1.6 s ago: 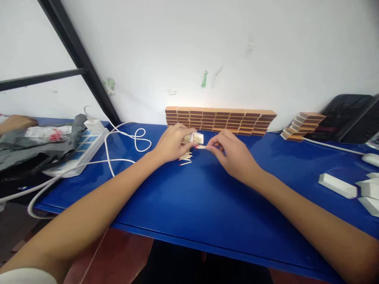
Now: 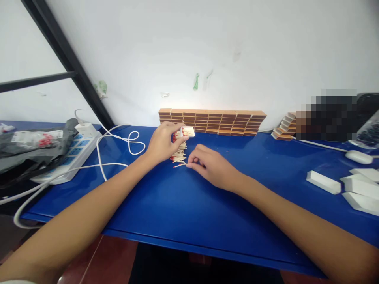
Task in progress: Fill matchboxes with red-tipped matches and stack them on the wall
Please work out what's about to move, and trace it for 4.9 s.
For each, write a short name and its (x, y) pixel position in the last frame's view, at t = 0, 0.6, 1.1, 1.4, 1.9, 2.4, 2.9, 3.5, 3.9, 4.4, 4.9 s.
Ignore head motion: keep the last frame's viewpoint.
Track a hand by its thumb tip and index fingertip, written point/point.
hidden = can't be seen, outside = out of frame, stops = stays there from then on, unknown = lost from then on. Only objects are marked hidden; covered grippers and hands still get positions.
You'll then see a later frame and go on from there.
white matchbox tray: (188, 132) (191, 133) (192, 135) (192, 137) (201, 145) (200, 146) (189, 132) (191, 135) (193, 139) stops
red-tipped matches: (180, 165) (179, 166) (180, 166) (188, 155) (201, 144) (201, 145) hidden hidden hidden hidden hidden
red-tipped matches: hidden hidden hidden hidden hidden hidden (179, 161) (192, 168) (191, 169) (195, 174) (199, 173)
left hand: (188, 137)/(187, 125) (191, 139)/(190, 127) (192, 141)/(191, 130) (191, 143)/(192, 132) (200, 151)/(203, 140) (202, 151)/(203, 142) (188, 136)/(188, 127) (192, 140)/(191, 132) (193, 142)/(194, 134) stops
right hand: (190, 163)/(191, 164) (186, 165)/(187, 168) (186, 166)/(187, 167) (194, 155)/(195, 158) (206, 145)/(206, 146) (205, 145)/(206, 146) (185, 164)/(183, 164) (200, 163)/(201, 166) (199, 165)/(202, 170) (201, 170)/(200, 172) (207, 167)/(209, 173)

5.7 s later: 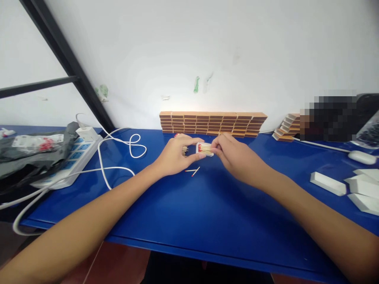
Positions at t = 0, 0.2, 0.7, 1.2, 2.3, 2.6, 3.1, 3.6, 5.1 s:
white matchbox tray: (205, 149) (205, 148) (194, 135) (195, 137) (193, 135) (197, 142) (205, 150) (189, 132) (197, 137)
red-tipped match: (191, 170) (191, 170) (191, 170) (196, 164) (185, 176) (202, 149) (206, 148) hidden hidden
red-tipped match: (195, 171) (195, 171) (195, 171) (195, 171) (184, 178) (202, 149) (206, 148) hidden hidden
left hand: (206, 155)/(207, 144) (206, 155)/(208, 144) (194, 140)/(192, 130) (195, 142)/(194, 132) (194, 140)/(193, 132) (197, 149)/(198, 138) (206, 157)/(209, 146) (190, 137)/(188, 128) (197, 141)/(196, 132)
right hand: (214, 148)/(213, 151) (213, 150)/(211, 151) (200, 170)/(198, 169) (201, 163)/(203, 167) (191, 173)/(193, 177) (208, 148)/(208, 151) (209, 146)/(210, 148) (196, 161)/(193, 160) (210, 140)/(207, 142)

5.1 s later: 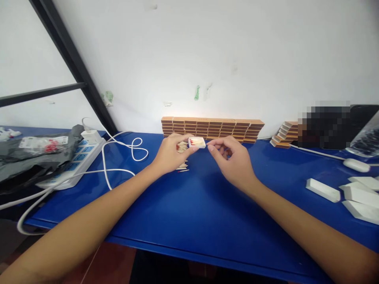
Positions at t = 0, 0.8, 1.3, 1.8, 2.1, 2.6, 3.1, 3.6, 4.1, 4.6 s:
white matchbox tray: (197, 143) (193, 139) (196, 148) (203, 153) (191, 141) (191, 141) (202, 152) (203, 156) (190, 137) (188, 136)
red-tipped matches: (184, 170) (180, 172) (199, 154) (204, 151) hidden hidden hidden hidden hidden hidden
red-tipped matches: hidden hidden hidden hidden (180, 169) (181, 173) (204, 147) (204, 153) hidden hidden
left hand: (197, 147)/(196, 137) (192, 144)/(192, 134) (197, 154)/(197, 147) (203, 158)/(206, 150) (192, 145)/(193, 139) (191, 145)/(190, 139) (202, 157)/(204, 149) (204, 161)/(206, 154) (189, 142)/(189, 133) (188, 141)/(187, 131)
right hand: (209, 146)/(207, 148) (186, 171)/(186, 173) (203, 153)/(205, 156) (210, 148)/(209, 151) (194, 160)/(194, 162) (189, 169)/(190, 173) (212, 148)/(211, 151) (208, 152)/(207, 154) (196, 156)/(193, 157) (184, 170)/(180, 172)

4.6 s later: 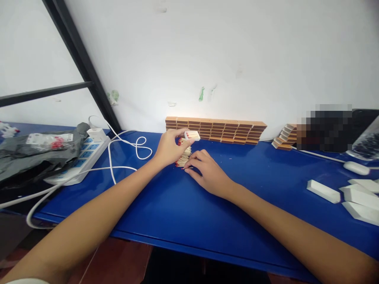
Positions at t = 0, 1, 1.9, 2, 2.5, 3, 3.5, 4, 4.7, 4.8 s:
white matchbox tray: (192, 136) (194, 136) (195, 138) (195, 138) (195, 140) (199, 145) (206, 151) (196, 141) (204, 152) (205, 153)
red-tipped matches: hidden (184, 169) (182, 173) (183, 173) (183, 173) (207, 147) (207, 149) hidden hidden hidden
red-tipped match: hidden hidden hidden hidden (184, 173) (184, 173) (184, 173) (183, 173) (206, 150) (207, 152)
left hand: (192, 140)/(191, 131) (193, 141)/(193, 131) (195, 142)/(194, 133) (195, 143)/(194, 135) (195, 144)/(194, 134) (199, 151)/(201, 143) (205, 156)/(207, 146) (196, 146)/(197, 137) (204, 156)/(205, 145) (206, 158)/(207, 148)
right hand: (187, 169)/(184, 171) (195, 169)/(196, 172) (188, 171)/(189, 175) (189, 172)/(190, 175) (190, 172)/(191, 176) (213, 148)/(213, 151) (214, 148)/(213, 150) (188, 172)/(189, 174) (213, 150)/(214, 152) (212, 152)/(213, 154)

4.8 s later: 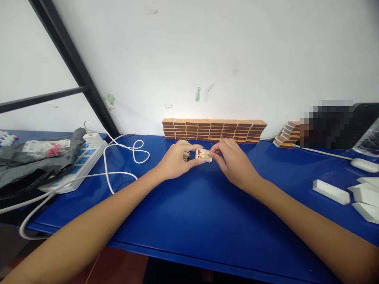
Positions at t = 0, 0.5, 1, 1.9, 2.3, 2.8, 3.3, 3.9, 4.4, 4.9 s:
white matchbox tray: (204, 155) (198, 147) (193, 142) (205, 154) (192, 137) (193, 138) (193, 141) (208, 156) (205, 150) (191, 136)
red-tipped matches: hidden (182, 171) (183, 176) (206, 151) hidden hidden hidden hidden hidden hidden
red-tipped matches: hidden hidden hidden hidden (180, 169) (180, 175) (184, 179) (208, 153) hidden hidden
left hand: (204, 161)/(205, 149) (199, 152)/(199, 143) (192, 146)/(190, 136) (206, 160)/(207, 148) (192, 142)/(192, 133) (193, 143)/(192, 132) (193, 146)/(193, 135) (208, 162)/(210, 151) (205, 156)/(204, 145) (192, 141)/(191, 131)
right hand: (210, 153)/(212, 155) (205, 155)/(205, 157) (187, 172)/(191, 175) (212, 151)/(210, 154) (188, 171)/(186, 170) (187, 172)/(188, 175) (190, 175)/(193, 179) (214, 150)/(214, 153) (215, 150)/(211, 150) (187, 172)/(184, 174)

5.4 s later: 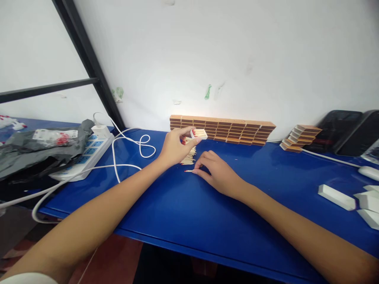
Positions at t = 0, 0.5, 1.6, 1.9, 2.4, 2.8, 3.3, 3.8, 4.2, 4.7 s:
white matchbox tray: (199, 134) (205, 146) (210, 150) (210, 149) (210, 149) (201, 138) (200, 137) (200, 137) (202, 140) (211, 147)
red-tipped matches: (189, 171) (212, 151) (212, 149) (212, 148) (212, 148) hidden hidden hidden hidden hidden
red-tipped matches: hidden hidden hidden hidden hidden hidden (187, 167) (185, 171) (204, 158) (213, 146)
left hand: (200, 138)/(198, 129) (206, 151)/(207, 144) (213, 157)/(214, 147) (213, 155)/(212, 146) (213, 156)/(213, 147) (204, 144)/(201, 135) (201, 141)/(199, 131) (202, 141)/(199, 131) (202, 145)/(200, 133) (212, 154)/(212, 142)
right hand: (194, 170)/(196, 172) (217, 150)/(218, 153) (216, 153)/(213, 153) (217, 153)/(215, 153) (216, 154)/(211, 155) (213, 155)/(208, 157) (193, 167)/(194, 169) (191, 170)/(191, 173) (209, 157)/(210, 159) (217, 149)/(218, 151)

